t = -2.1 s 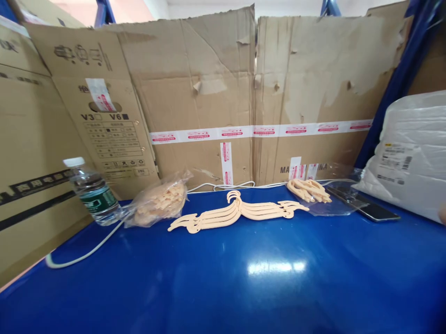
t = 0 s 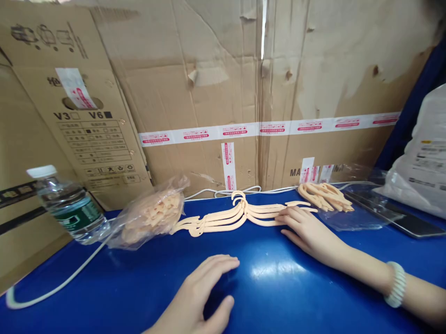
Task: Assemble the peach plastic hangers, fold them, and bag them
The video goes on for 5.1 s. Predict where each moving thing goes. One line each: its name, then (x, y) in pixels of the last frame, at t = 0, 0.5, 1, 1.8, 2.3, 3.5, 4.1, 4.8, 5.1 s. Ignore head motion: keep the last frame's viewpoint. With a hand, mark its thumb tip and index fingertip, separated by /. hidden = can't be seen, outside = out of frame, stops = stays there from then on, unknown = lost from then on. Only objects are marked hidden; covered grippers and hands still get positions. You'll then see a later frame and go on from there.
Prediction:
peach folding plastic hanger: (245, 217) (254, 212) (248, 216) (247, 225) (250, 224) (255, 282) (256, 286) (254, 272) (251, 269)
left hand: (226, 298)/(241, 265) (202, 244)/(198, 236) (210, 249)/(200, 217) (215, 248)/(220, 236) (214, 242)/(208, 229) (241, 290)/(247, 272) (235, 288)/(249, 268) (229, 303)/(244, 278) (228, 307)/(244, 282)
right hand: (283, 227)/(275, 225) (290, 222)/(291, 223) (289, 235)/(281, 233) (304, 227)/(286, 220) (292, 222)/(287, 215) (276, 299)/(252, 275) (285, 316)/(256, 274) (280, 294)/(255, 255) (282, 299)/(254, 253)

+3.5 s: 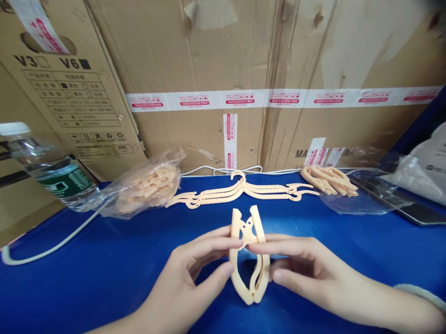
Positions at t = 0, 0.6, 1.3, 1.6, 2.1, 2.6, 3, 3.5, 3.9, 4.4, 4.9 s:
peach folding plastic hanger: (249, 257) (250, 259) (250, 244) (246, 239) (243, 233) stops
peach folding plastic hanger: (243, 190) (243, 190) (243, 190) (243, 190) (243, 190) (243, 190) (243, 190) (243, 190) (243, 190) (244, 190) (253, 186)
left hand: (235, 265)/(244, 248) (229, 262)/(245, 244) (222, 274)/(239, 253) (221, 277)/(239, 256) (221, 278)/(241, 249) (219, 275)/(237, 249) (219, 272)/(239, 243) (216, 264)/(235, 241) (213, 259)/(233, 241) (211, 262)/(238, 251) (211, 247)/(224, 228)
right hand: (272, 276)/(249, 251) (280, 291)/(252, 250) (275, 269)/(252, 232) (276, 274)/(251, 230) (277, 280)/(251, 230) (276, 282)/(252, 229) (276, 277)/(253, 230) (280, 251)/(263, 228) (296, 221)/(281, 212) (291, 211)/(280, 194) (293, 206)/(296, 212)

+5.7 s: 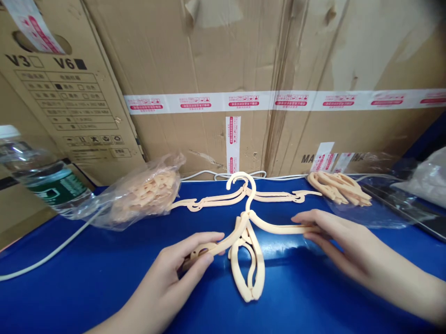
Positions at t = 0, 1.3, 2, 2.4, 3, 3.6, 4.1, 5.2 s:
peach folding plastic hanger: (247, 263) (247, 263) (247, 263) (247, 263) (247, 263) (248, 256) (243, 255) (235, 243)
peach folding plastic hanger: (247, 216) (258, 276) (259, 315) (262, 298) (271, 305) (284, 258) (281, 260) (267, 245)
left hand: (214, 255)/(221, 235) (219, 246)/(212, 222) (238, 288)/(232, 290) (239, 296)/(252, 284) (242, 319)/(259, 292) outside/(270, 302) (234, 329)/(265, 293) outside/(257, 275)
right hand: (310, 233)/(295, 227) (307, 225)/(295, 216) (294, 329)/(263, 301) (304, 327)/(274, 299) (309, 319)/(271, 287) (287, 270)/(268, 232) (301, 308)/(266, 256) (288, 320)/(257, 256)

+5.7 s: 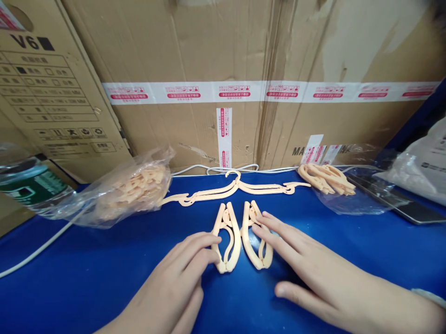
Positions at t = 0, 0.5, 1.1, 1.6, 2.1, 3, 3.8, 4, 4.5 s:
peach folding plastic hanger: (238, 186) (238, 186) (238, 186) (238, 186) (238, 186) (246, 196) (248, 190) (240, 204) (239, 211)
left hand: (204, 278)/(223, 264) (208, 266)/(208, 266) (209, 266)/(212, 268) (208, 264)/(213, 267) (206, 262)/(212, 263) (202, 261)/(209, 251) (188, 227)/(176, 201) (201, 242)/(196, 209) (204, 236)/(202, 224)
right hand: (277, 284)/(254, 231) (278, 265)/(260, 231) (278, 264)/(257, 235) (279, 265)/(257, 234) (288, 218)/(277, 208) (287, 210)/(286, 214) (299, 205)/(303, 209) (296, 217)/(297, 220) (323, 210)/(296, 202)

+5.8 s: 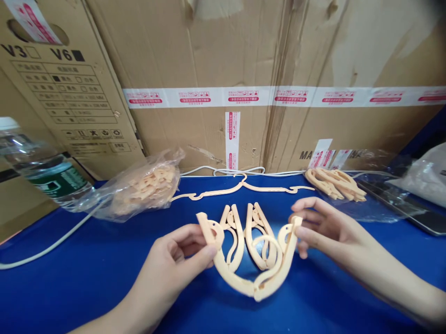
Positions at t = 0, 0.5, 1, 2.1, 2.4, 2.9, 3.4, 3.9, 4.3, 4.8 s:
peach folding plastic hanger: (251, 269) (252, 286) (256, 279) (298, 233) (297, 235) (283, 235) (282, 235) stops
left hand: (224, 246)/(219, 241) (233, 269)/(220, 269) (239, 285)/(243, 288) (212, 271)/(223, 268) (215, 278)/(232, 254) (239, 327)/(255, 267) (216, 297)/(234, 261) (218, 286)/(236, 247) (202, 243)/(210, 232) (208, 247)/(217, 224)
right hand: (295, 224)/(289, 216) (294, 311)/(267, 279) outside/(269, 273) (303, 230)/(283, 221) (306, 262)/(283, 222) (292, 265)/(272, 223) (292, 266)/(272, 223) (292, 256)/(274, 215) (293, 233)/(281, 209) (293, 243)/(274, 213)

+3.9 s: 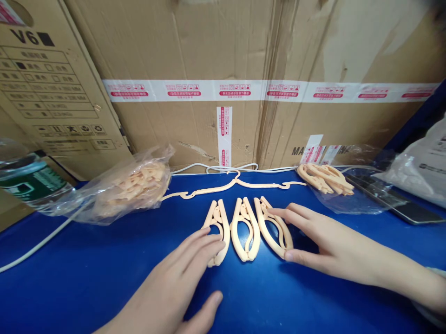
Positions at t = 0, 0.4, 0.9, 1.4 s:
left hand: (210, 286)/(228, 246) (193, 243)/(202, 231) (199, 247)/(209, 223) (197, 246)/(206, 221)
right hand: (285, 252)/(267, 211) (285, 228)/(274, 205) (285, 239)/(267, 209) (285, 234)/(270, 209)

